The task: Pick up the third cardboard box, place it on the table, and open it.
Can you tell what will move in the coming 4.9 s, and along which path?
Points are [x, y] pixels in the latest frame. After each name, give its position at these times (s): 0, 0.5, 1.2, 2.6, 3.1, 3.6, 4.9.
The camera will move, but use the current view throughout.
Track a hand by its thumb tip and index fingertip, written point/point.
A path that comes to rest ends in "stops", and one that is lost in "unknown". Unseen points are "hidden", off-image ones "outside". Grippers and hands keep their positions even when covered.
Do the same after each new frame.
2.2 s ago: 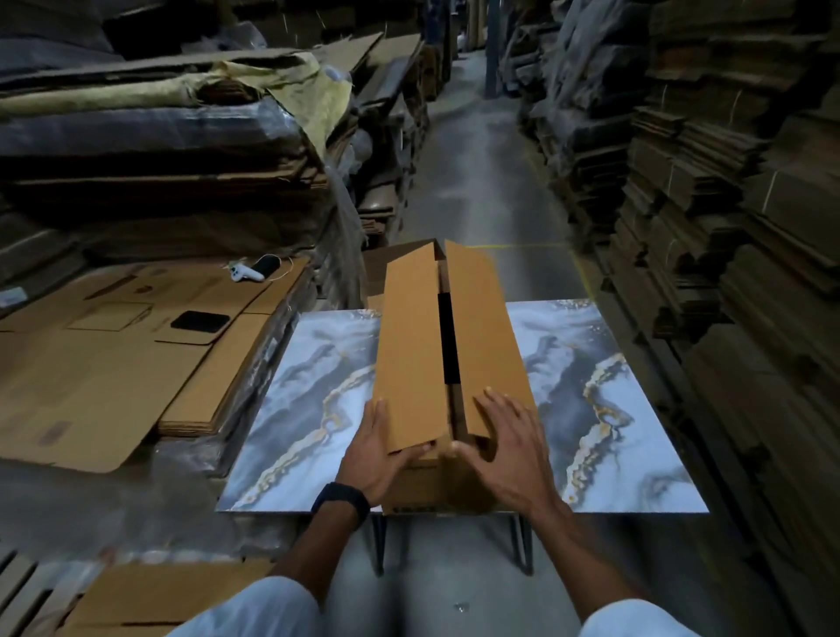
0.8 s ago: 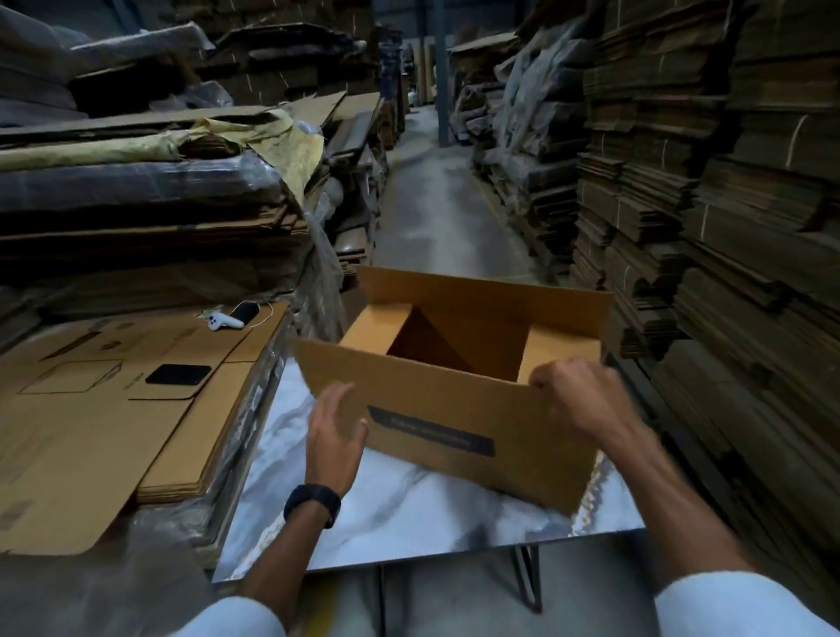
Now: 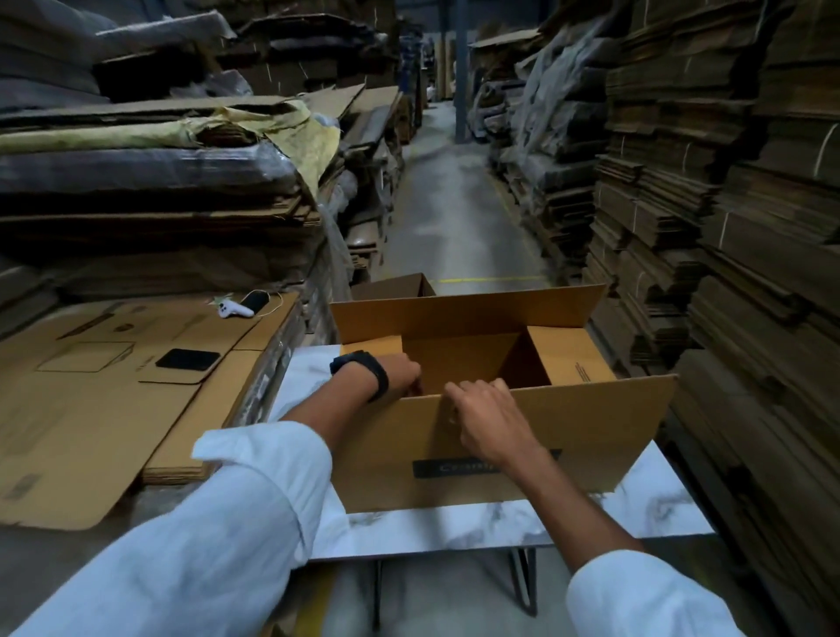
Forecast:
brown Crompton cardboard box: [483, 405] [484, 400] [486, 400] [482, 399] [486, 399] [485, 401] [466, 356]
left hand: [415, 392]/[419, 393] [396, 395]/[375, 395] [375, 379]/[358, 367] [370, 386]/[357, 377] [354, 382]/[318, 353] [331, 365]/[320, 358] [330, 427]/[309, 397]
right hand: [452, 422]/[440, 393] [453, 419]/[442, 392] [433, 391]/[451, 402] [632, 350]/[629, 354] [458, 426]/[459, 427] [472, 464]/[504, 422] [614, 408]/[616, 372]

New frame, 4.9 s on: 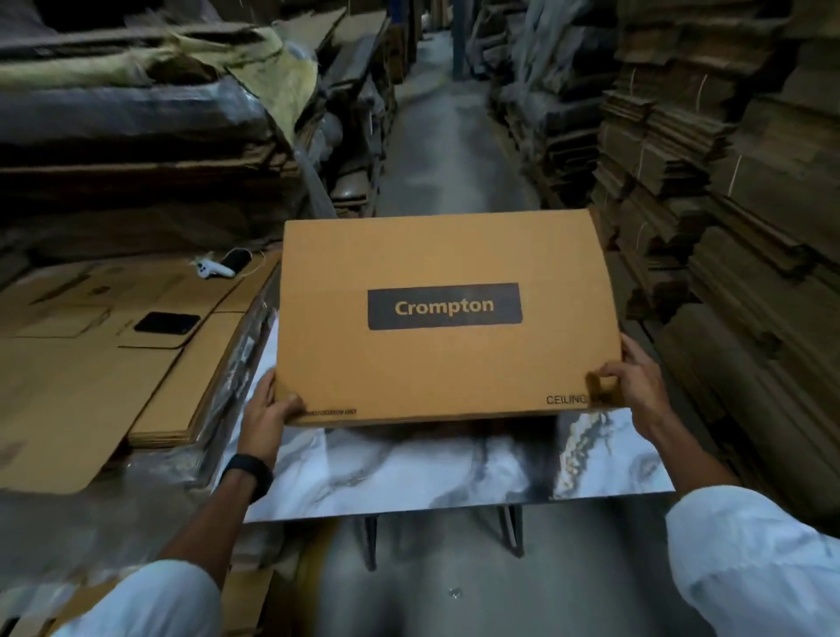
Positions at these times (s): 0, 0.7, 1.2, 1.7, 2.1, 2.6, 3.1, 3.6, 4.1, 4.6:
brown Crompton cardboard box: [446, 319] [442, 382] [440, 373] [433, 354] [447, 356] [449, 349] [451, 346] [456, 345] [454, 347] [433, 352]
left hand: [301, 396]/[280, 365] [232, 299]/[219, 302] [264, 294]/[259, 294] [238, 318]/[262, 328] [281, 333]/[268, 328] [298, 308]/[293, 306] [290, 303]/[286, 312] [223, 322]/[244, 321] [192, 312]/[197, 314] [492, 305]/[480, 275]
right hand: [601, 372]/[606, 334] [651, 317]/[644, 295] [619, 298]/[608, 278] [587, 314]/[583, 327] [592, 308]/[609, 307] [379, 304]/[375, 305] [377, 307]/[370, 297] [378, 310]/[368, 303] [381, 311]/[373, 305] [521, 284]/[524, 270]

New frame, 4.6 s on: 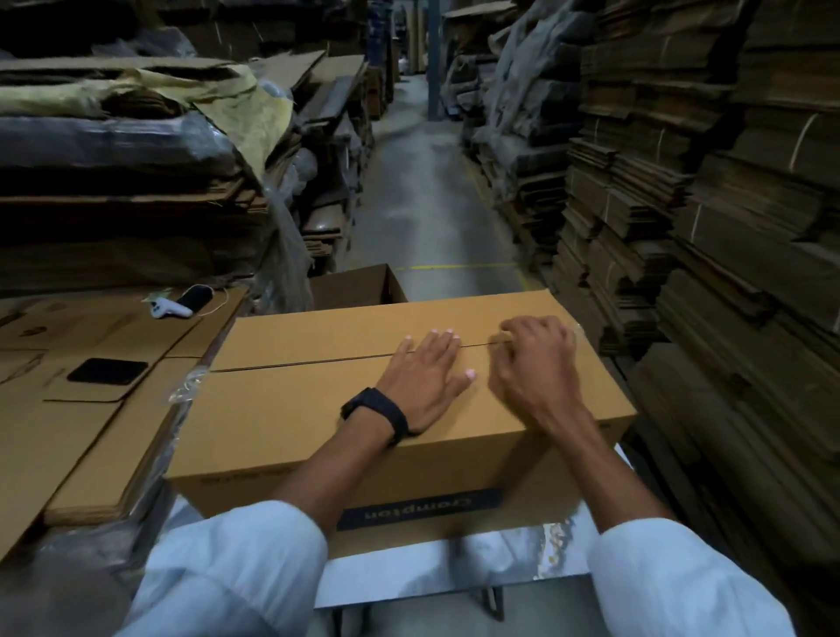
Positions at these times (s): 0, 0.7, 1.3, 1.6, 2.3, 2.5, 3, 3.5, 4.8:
brown Crompton cardboard box: [404, 423] [389, 417] [391, 413] [393, 411] [400, 428] [406, 429] [391, 437] [394, 438] [398, 402]
left hand: [469, 372]/[455, 335] [483, 380]/[464, 336] [484, 379]/[465, 336] [484, 380]/[464, 335] [373, 380]/[361, 351] [344, 416]/[319, 342] [336, 437]/[290, 376] [333, 456]/[288, 393] [331, 440]/[292, 372]
right hand: [499, 347]/[502, 330] [562, 342]/[561, 355] [629, 359]/[632, 361] [646, 377]/[633, 371] [439, 392]/[453, 335] [440, 402]/[454, 327] [473, 410]/[499, 355] [402, 372]/[405, 330] [515, 342]/[523, 344]

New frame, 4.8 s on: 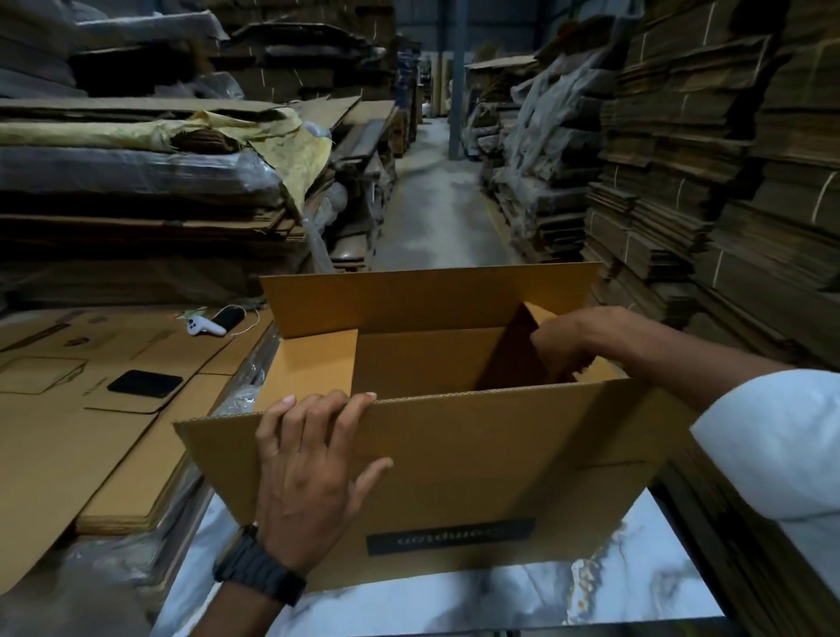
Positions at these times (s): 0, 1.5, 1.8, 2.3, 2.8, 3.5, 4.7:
brown Crompton cardboard box: [446, 427] [474, 423] [464, 418] [424, 424] [402, 418] [405, 483] [315, 510]
left hand: [389, 458]/[359, 391] [318, 366]/[326, 346] [229, 354]/[235, 321] [255, 369]/[261, 350] [296, 397]/[299, 375] [271, 529]/[276, 541] outside
right hand: [555, 376]/[563, 378] [448, 392]/[436, 379] [429, 389]/[418, 370] [420, 362]/[407, 352] [388, 345]/[391, 311] [518, 524]/[528, 517] [489, 547]/[483, 518]

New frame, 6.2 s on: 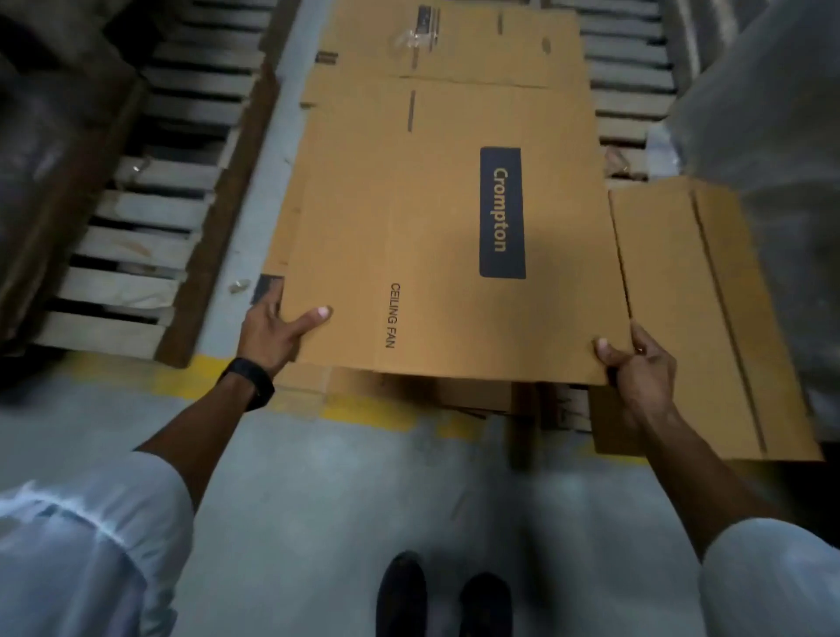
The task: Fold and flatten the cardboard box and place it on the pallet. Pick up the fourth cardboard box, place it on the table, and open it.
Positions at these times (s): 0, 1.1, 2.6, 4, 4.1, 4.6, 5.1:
brown Crompton cardboard box: [453, 204] [431, 306] [542, 299] hidden hidden hidden hidden
left hand: [329, 311]/[304, 284] [354, 377]/[338, 365] [713, 398]/[644, 375] unknown
right hand: [596, 342]/[621, 325] [503, 383]/[518, 374] [803, 401]/[795, 412] unknown

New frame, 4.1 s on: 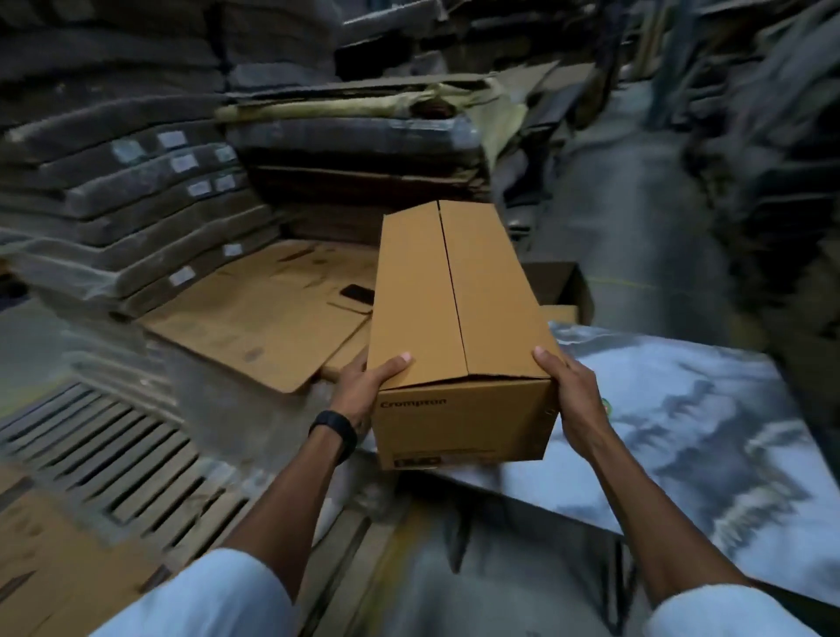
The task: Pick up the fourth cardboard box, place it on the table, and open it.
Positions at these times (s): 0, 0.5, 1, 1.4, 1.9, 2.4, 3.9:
brown Crompton cardboard box: [459, 335] [600, 368] [589, 365] [590, 371] [600, 372] [622, 374] [684, 403]
left hand: [410, 356]/[398, 349] [557, 372]/[538, 363] [565, 419]/[520, 372] [550, 394]/[528, 383] [532, 387]/[525, 398] [524, 412]/[534, 394] [597, 379]/[573, 381]
right hand: [536, 348]/[533, 342] [665, 402]/[664, 397] [594, 409]/[617, 389] [627, 411]/[644, 389] [691, 369]/[719, 359] [556, 365]/[555, 352] [645, 418]/[636, 389]

